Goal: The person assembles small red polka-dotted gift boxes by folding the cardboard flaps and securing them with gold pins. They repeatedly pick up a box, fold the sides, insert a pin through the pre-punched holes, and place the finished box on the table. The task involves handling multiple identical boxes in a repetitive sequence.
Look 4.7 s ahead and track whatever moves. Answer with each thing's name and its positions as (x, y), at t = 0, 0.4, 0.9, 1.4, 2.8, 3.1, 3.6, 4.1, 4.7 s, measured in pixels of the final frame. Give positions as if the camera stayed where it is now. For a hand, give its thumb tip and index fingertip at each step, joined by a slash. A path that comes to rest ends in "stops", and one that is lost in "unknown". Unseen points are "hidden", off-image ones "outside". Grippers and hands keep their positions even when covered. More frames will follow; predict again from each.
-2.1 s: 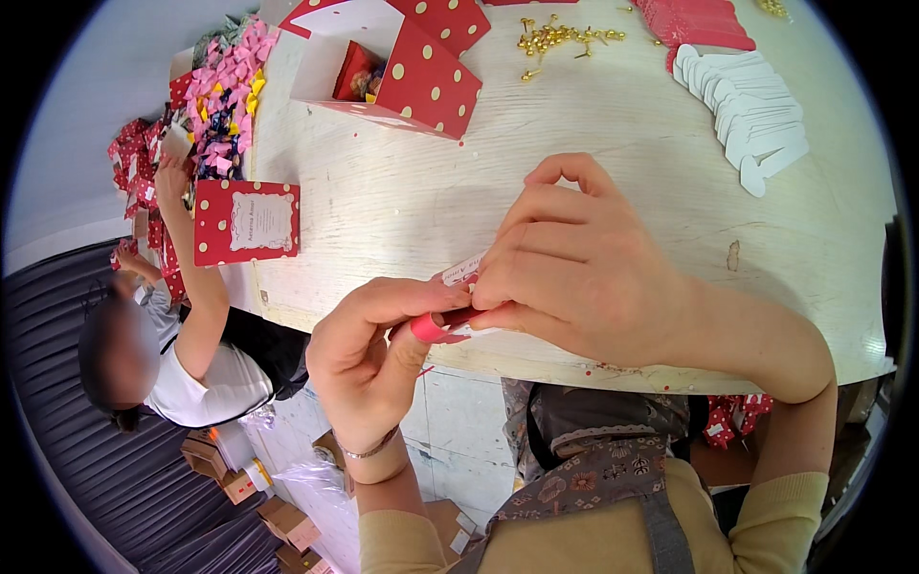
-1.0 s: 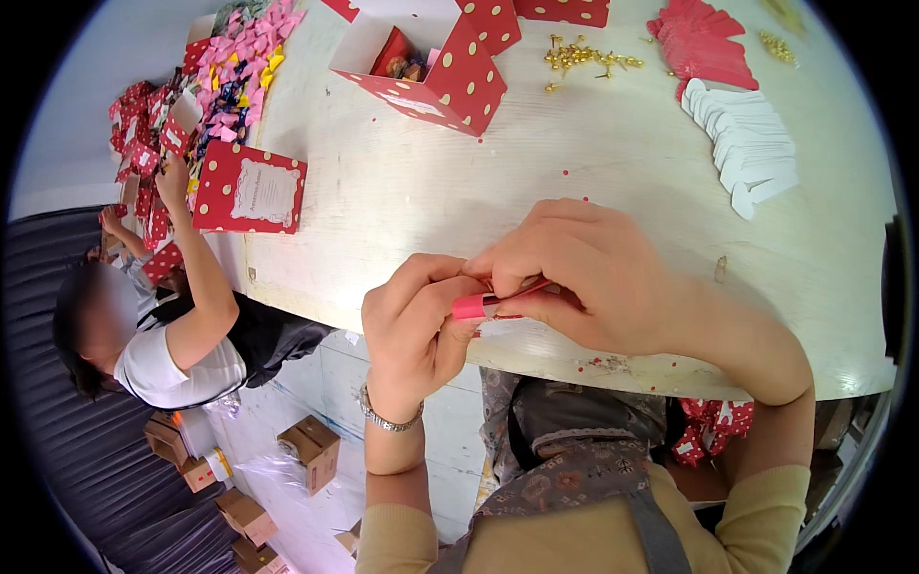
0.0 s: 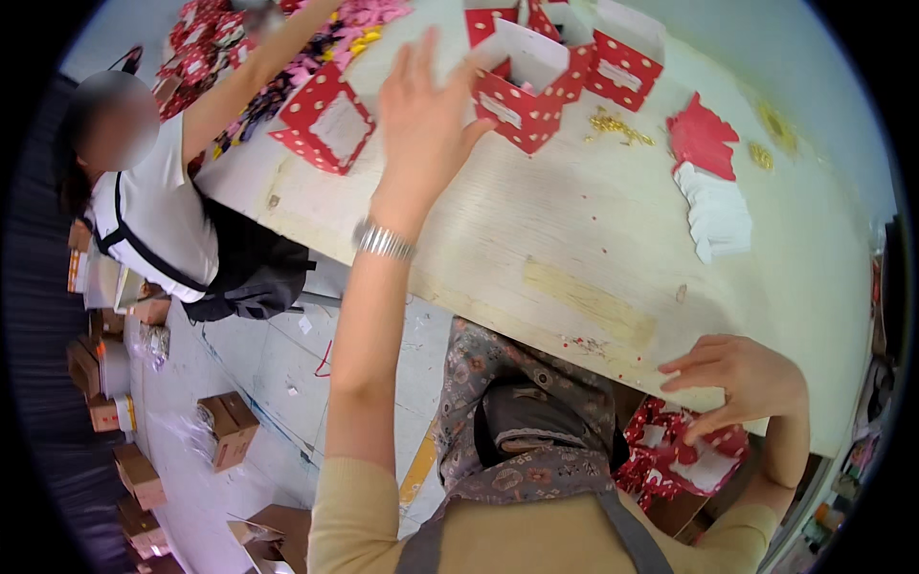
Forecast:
red polka-dot gift box: (518, 92) (592, 197) (537, 210) (511, 216) (509, 224) (511, 147) (508, 206) (531, 206) (534, 212)
red and white paper strip: hidden hidden hidden hidden hidden hidden hidden (774, 264) (527, 158)
left hand: (486, 109)/(477, 60) (573, 243)/(569, 219) (499, 227)/(466, 205) (459, 166)/(457, 174) (479, 179)/(481, 153) (544, 198)/(520, 162) (512, 184)/(502, 174) (529, 187)/(523, 177) (542, 193)/(532, 179)
right hand: (687, 436)/(673, 390) (596, 252)/(635, 210) (543, 239)/(565, 215) (518, 173)/(537, 185) (544, 179)/(527, 177) (544, 197)/(550, 154) (696, 231)/(706, 231) (784, 297)/(790, 288) (564, 193)/(570, 193)

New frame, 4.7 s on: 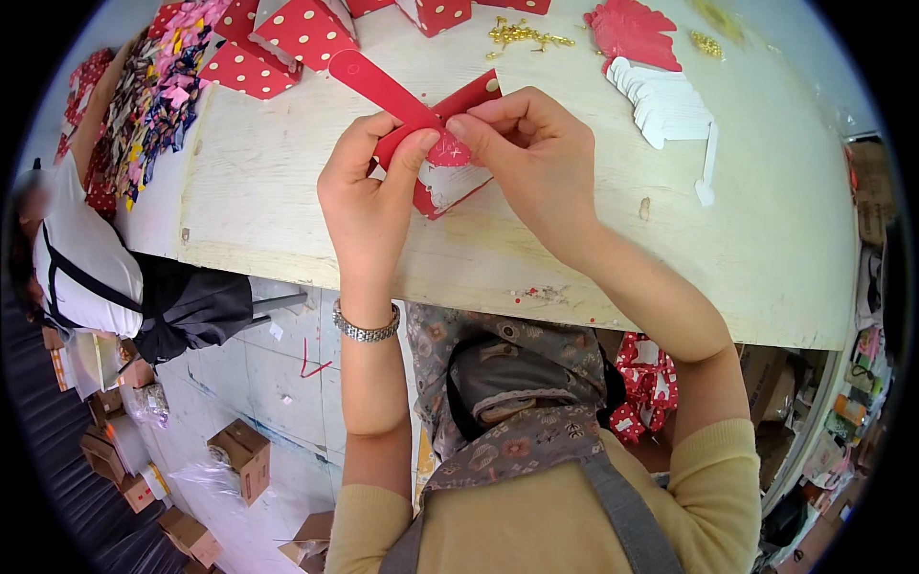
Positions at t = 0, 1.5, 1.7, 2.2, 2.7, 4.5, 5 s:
red polka-dot gift box: (445, 155) (426, 165) (421, 165) (425, 159) (425, 157) (404, 165) (404, 160)
red and white paper strip: (399, 100) (365, 142) (358, 146) (361, 132) (362, 139) (388, 198) (376, 173)
gold pin: hidden (425, 153) (418, 155) (416, 157) (417, 175) hidden hidden
left hand: (430, 137)/(415, 123) (414, 157)/(394, 149) (409, 155)/(390, 149) (393, 152)/(380, 152) (404, 159)/(384, 151) (379, 184)/(393, 169) (370, 176)/(364, 156)
right hand: (457, 128)/(467, 125) (450, 163)/(444, 151) (444, 169)/(439, 154) (439, 167)/(439, 156) (439, 176)/(441, 167) (443, 180)/(446, 146) (429, 184)/(443, 158)

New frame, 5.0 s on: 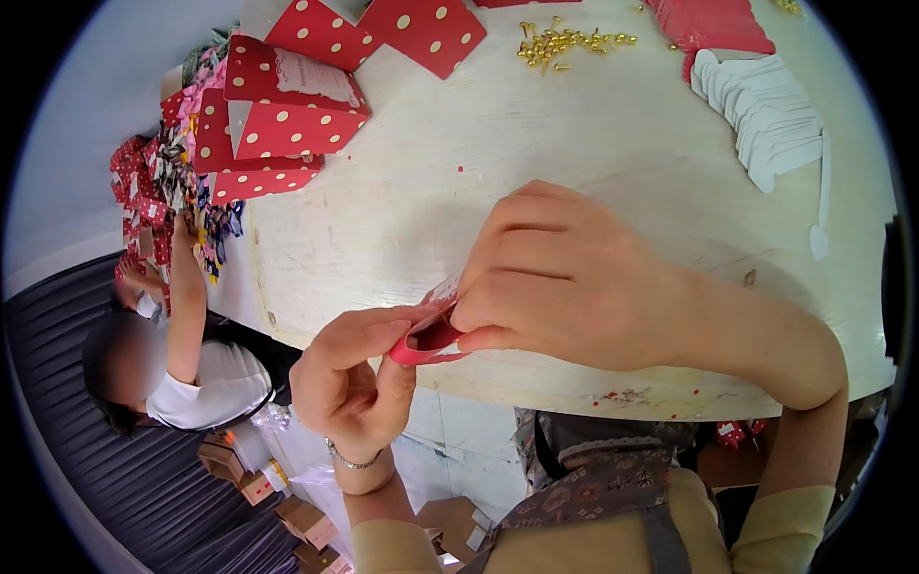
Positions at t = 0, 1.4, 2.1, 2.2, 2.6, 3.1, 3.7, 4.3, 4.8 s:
red polka-dot gift box: (439, 319) (448, 318) (459, 326) (474, 323) (490, 343) (729, 523) hidden hidden hidden
red polka-dot gift box: (251, 161) (251, 161) (251, 161) (251, 161) (251, 161) (251, 161) (497, 216) (534, 215) (550, 199)
red and white paper strip: (411, 349) (454, 358) (452, 352) (455, 344) (478, 332) hidden hidden hidden hidden
left hand: (408, 341)/(394, 328) (474, 335)/(454, 303) (490, 335)/(451, 316) (492, 335)/(450, 322) (514, 342)/(479, 347) (250, 199)/(206, 198) (476, 394)/(339, 354) (441, 288)/(452, 280) (441, 277)/(440, 260)
right hand: (476, 337)/(483, 316) (482, 345)/(498, 326) (481, 343)/(476, 322) (476, 339)/(470, 317) (518, 339)/(524, 338) (733, 495)/(742, 460) (532, 344)/(565, 284) (554, 277)/(557, 242) (547, 238)/(559, 208)

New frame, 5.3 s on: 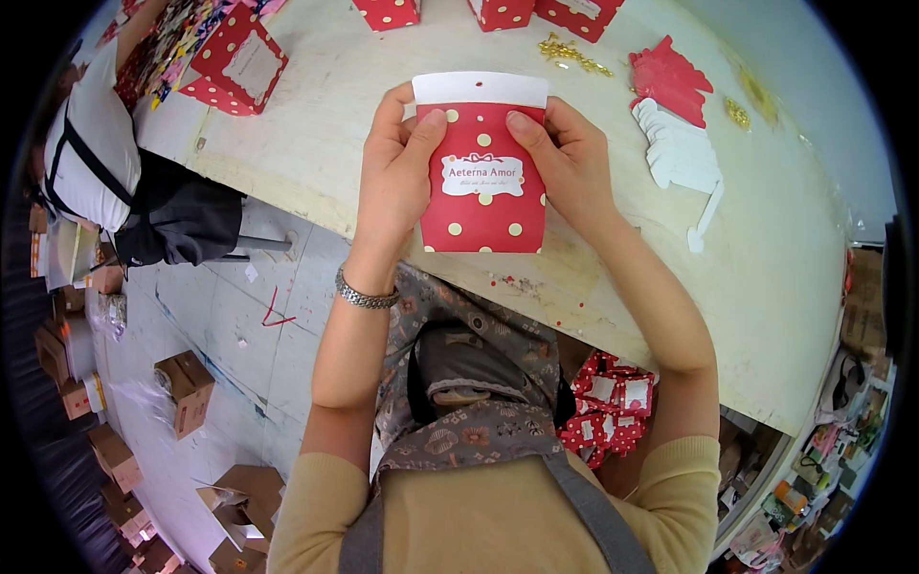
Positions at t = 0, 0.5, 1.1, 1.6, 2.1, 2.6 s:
red polka-dot gift box: (482, 172) (485, 191) (438, 109) (408, 138) (462, 151) (451, 169)
red and white paper strip: (707, 217) (707, 217) (707, 217) (697, 240) (439, 70) (418, 99)
left hand: (441, 112)/(447, 96) (446, 123)/(463, 112) (470, 143)/(447, 107) (418, 111)/(417, 99) (434, 112)/(437, 102) (445, 131)/(439, 111)
right hand: (513, 119)/(506, 115) (530, 138)/(514, 141) (472, 180)/(475, 152) (691, 274)/(695, 280) (487, 132)/(487, 132) (570, 72)/(575, 68)

